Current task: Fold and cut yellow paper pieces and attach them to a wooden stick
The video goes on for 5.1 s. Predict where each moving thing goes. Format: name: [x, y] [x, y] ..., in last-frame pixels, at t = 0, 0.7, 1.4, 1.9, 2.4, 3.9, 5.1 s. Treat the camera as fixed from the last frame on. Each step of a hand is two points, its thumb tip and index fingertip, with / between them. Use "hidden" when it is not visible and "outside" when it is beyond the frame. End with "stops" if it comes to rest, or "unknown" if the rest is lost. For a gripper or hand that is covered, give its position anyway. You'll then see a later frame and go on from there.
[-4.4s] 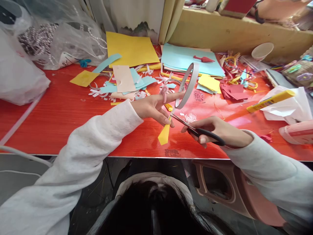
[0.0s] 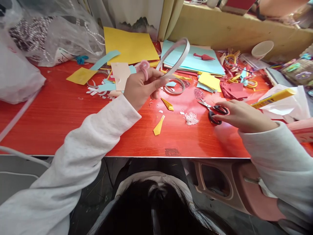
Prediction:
white tape roll: [174, 60] [155, 61] [157, 92] [159, 114] [163, 121] [162, 114] [158, 120]
yellow tie-shaped paper piece: [168, 104] [169, 102] [189, 89] [194, 88] [195, 85] [194, 80] [182, 87]
left hand: [170, 79]/[166, 82] [162, 79]/[157, 76] [171, 90]/[172, 87] [176, 93]/[178, 88] [180, 98]/[172, 93] [172, 87]/[172, 76] [177, 92]/[174, 84]
right hand: [213, 115]/[215, 107] [171, 103]/[170, 102] [180, 93]/[177, 83] [182, 93]/[181, 84] [183, 91]/[179, 92] [176, 94]/[178, 99] [171, 98]/[172, 103]

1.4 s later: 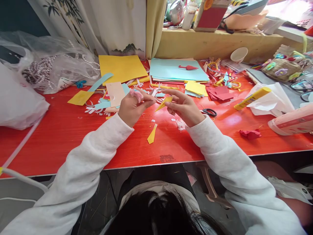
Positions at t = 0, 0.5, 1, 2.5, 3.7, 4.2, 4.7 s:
white tape roll: [145, 106] [148, 125] [152, 130] [152, 124] [149, 129] [147, 129] [142, 128]
yellow tie-shaped paper piece: [165, 102] [167, 103] [164, 101] [165, 97] [158, 103] [156, 104] [154, 106]
left hand: [156, 102]/[157, 100] [159, 105]/[161, 101] [164, 109]/[158, 105] [156, 101]/[156, 91] [161, 104]/[159, 97] [161, 105]/[160, 103] [162, 105]/[158, 110]
right hand: [165, 104]/[162, 95] [166, 104]/[164, 97] [165, 103]/[164, 103] [161, 105]/[165, 109] [157, 109]/[161, 113] [156, 110]/[161, 114] [156, 113]/[159, 116]

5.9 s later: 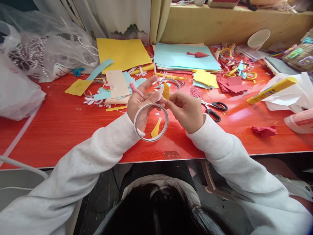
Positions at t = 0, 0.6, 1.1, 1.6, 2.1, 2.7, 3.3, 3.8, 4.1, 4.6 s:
white tape roll: [151, 122] [157, 123] [158, 123] [149, 127] [152, 124] [152, 125] [152, 126] [156, 127] stops
left hand: [161, 91]/[160, 78] [164, 93]/[164, 87] [164, 93]/[162, 92] [166, 92]/[162, 90] [166, 95]/[159, 75] [164, 94]/[163, 87] [166, 95]/[166, 93] [167, 97]/[164, 99] [167, 98]/[162, 98] [166, 92]/[161, 97]

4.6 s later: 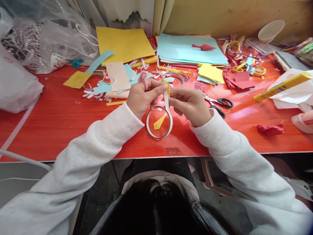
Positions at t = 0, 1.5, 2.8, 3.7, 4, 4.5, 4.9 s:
white tape roll: [159, 122] [166, 112] [173, 99] [167, 104] [180, 78] [185, 60] [175, 63]
yellow tie-shaped paper piece: [167, 89] [152, 83] [147, 72] [143, 73] [153, 68] [163, 106] [166, 108]
left hand: [170, 86]/[164, 90] [160, 72]/[144, 88] [150, 65]/[148, 75] [157, 76]/[154, 75] [137, 43]/[164, 74] [175, 94]/[174, 99] [178, 100]/[168, 105]
right hand: [166, 100]/[169, 104] [164, 96]/[170, 109] [166, 89]/[175, 106] [164, 93]/[170, 106] [177, 84]/[176, 95] [177, 84]/[174, 85] [174, 88]/[171, 86]

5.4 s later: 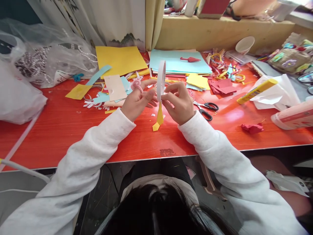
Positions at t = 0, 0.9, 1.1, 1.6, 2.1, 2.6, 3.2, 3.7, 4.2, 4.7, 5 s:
black-handled scissors: [203, 108] [203, 108] [204, 106] [201, 104] [199, 104] [201, 104] [203, 114] [179, 118] [175, 120] [176, 123] [179, 124]
white tape roll: [161, 80] [149, 83] [157, 86] [150, 96] [153, 85] [147, 88] [157, 90] [162, 94] [165, 99] [164, 102] [163, 104]
yellow tie-shaped paper piece: [160, 116] [148, 111] [151, 114] [144, 114] [136, 114] [157, 113] [159, 121] [159, 127] [159, 131] [157, 132] [155, 132]
left hand: [159, 91]/[160, 87] [159, 100]/[160, 96] [161, 105]/[163, 99] [160, 98]/[159, 101] [154, 98]/[159, 96] [159, 103]/[161, 94] [162, 115]/[168, 101] [164, 122]/[171, 107] [162, 127]/[173, 113] [161, 128]/[168, 119] [161, 130]/[174, 117]
right hand: [163, 97]/[160, 100] [201, 105]/[201, 105] [204, 114]/[202, 111] [203, 113]/[202, 104] [202, 115]/[200, 101] [205, 110]/[200, 105] [214, 129]/[189, 117] [188, 129]/[175, 125] [183, 130]/[178, 129] [182, 133]/[179, 131] [185, 136]/[177, 130]

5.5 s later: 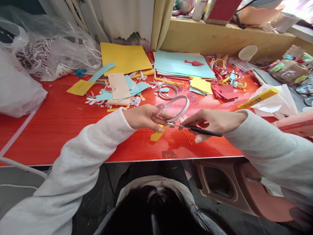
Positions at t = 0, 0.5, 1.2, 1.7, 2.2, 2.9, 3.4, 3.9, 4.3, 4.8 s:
black-handled scissors: [193, 129] [190, 133] [207, 134] [214, 117] hidden hidden [226, 116] stops
white tape roll: [176, 109] [179, 118] [173, 98] [160, 77] [122, 46] [108, 41] [207, 69] [182, 110] [186, 103] [186, 103]
yellow tie-shaped paper piece: [157, 134] [156, 141] [157, 131] [156, 113] [128, 83] [127, 84] [159, 115] [154, 118] [157, 114] [162, 110]
left hand: [164, 135]/[179, 123] [160, 141]/[178, 130] [164, 130]/[177, 109] [161, 108]/[166, 86] [129, 77]/[131, 53] [128, 76]/[127, 50] [164, 112]/[172, 92] [167, 108]/[166, 101] [162, 98]/[163, 90] [164, 96]/[156, 103]
right hand: [194, 143]/[184, 136] [198, 143]/[191, 146] [210, 150]/[193, 138] [213, 121]/[216, 118] [179, 109]/[184, 116] [123, 35]/[132, 60] [209, 69]/[205, 78] [181, 103]/[178, 105] [160, 112]/[158, 116] [162, 107]/[154, 114]

